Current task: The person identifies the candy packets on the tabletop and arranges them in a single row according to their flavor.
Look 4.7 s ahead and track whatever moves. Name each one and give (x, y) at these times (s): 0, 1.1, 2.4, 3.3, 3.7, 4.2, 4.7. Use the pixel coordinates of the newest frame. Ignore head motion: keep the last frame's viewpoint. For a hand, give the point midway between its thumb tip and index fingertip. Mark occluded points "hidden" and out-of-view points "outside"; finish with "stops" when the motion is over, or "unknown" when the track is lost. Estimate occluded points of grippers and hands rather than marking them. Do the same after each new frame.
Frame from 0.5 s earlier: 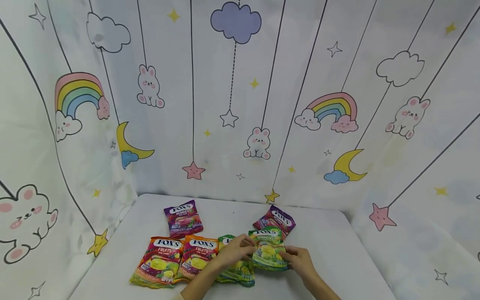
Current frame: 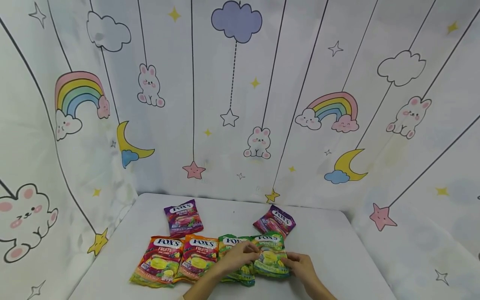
left hand: (261, 255) (263, 259) (253, 250) (230, 234) (221, 229) (207, 223) (196, 220)
right hand: (283, 258) (286, 264) (277, 245) (247, 227) (235, 222) (224, 219) (215, 218)

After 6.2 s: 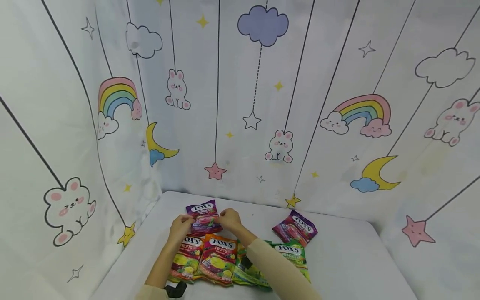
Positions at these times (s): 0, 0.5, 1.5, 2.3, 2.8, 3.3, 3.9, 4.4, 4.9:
purple Fox's berries candy packet: (203, 217) (204, 217) (205, 217) (205, 213) (209, 209) (216, 207) (222, 205) (229, 206) (233, 206)
left hand: (193, 219) (195, 219) (198, 217) (199, 213) (203, 207) (209, 204) (213, 202) (220, 202) (225, 203)
right hand: (218, 219) (218, 217) (217, 218) (216, 212) (220, 209) (226, 206) (233, 205) (241, 206) (246, 207)

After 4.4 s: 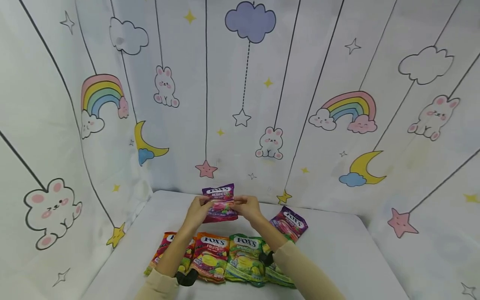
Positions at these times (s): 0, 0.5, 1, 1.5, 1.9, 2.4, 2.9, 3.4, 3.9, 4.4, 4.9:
purple Fox's berries candy packet: (220, 203) (224, 203) (230, 204) (236, 206) (245, 208) (255, 212) (264, 215) (273, 222) (280, 227) (291, 233) (303, 242)
left hand: (211, 200) (216, 201) (221, 201) (229, 203) (237, 205) (247, 208) (256, 212) (266, 217) (273, 222) (283, 230) (295, 242)
right hand: (233, 203) (238, 204) (243, 205) (251, 207) (259, 209) (269, 213) (279, 217) (289, 225) (297, 230) (308, 237) (320, 248)

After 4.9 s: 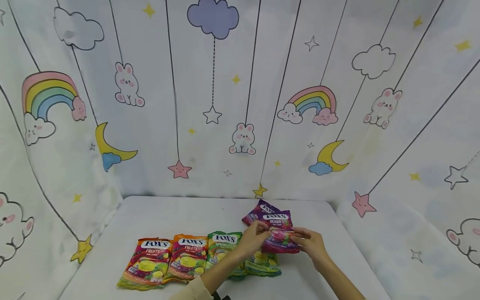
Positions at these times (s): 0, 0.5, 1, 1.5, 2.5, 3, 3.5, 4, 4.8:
purple Fox's berries candy packet: (278, 232) (286, 238) (291, 244) (294, 247) (294, 250) stops
left hand: (271, 232) (281, 242) (288, 247) (291, 251) (292, 257) (287, 252) (279, 235) (269, 224) (251, 218)
right hand: (294, 235) (301, 240) (306, 245) (309, 248) (308, 252) (308, 246) (301, 226) (284, 221) (283, 223)

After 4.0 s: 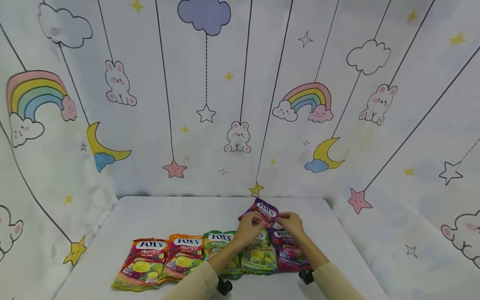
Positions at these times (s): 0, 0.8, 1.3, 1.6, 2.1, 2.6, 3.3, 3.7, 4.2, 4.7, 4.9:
purple Fox's berries candy packet: (261, 214) (261, 215) (260, 215) (259, 214) (258, 212) (257, 207) (259, 202) (263, 202) (268, 202) (275, 204) (277, 204)
left hand: (265, 223) (247, 217) (248, 218) (249, 217) (245, 213) (243, 207) (245, 200) (250, 201) (255, 201) (264, 204) (264, 204)
right hand: (280, 219) (279, 221) (277, 221) (277, 222) (274, 218) (269, 211) (273, 204) (278, 202) (284, 202) (291, 204) (293, 205)

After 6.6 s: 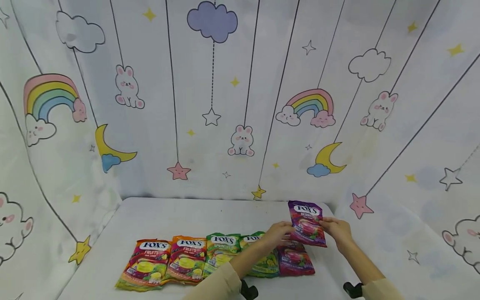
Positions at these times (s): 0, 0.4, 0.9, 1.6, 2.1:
purple Fox's berries candy packet: (307, 223) (314, 230) (319, 239) (323, 249) (323, 251)
left hand: (297, 228) (305, 236) (315, 247) (321, 259) (323, 262)
right hand: (322, 222) (330, 227) (335, 235) (337, 244) (337, 247)

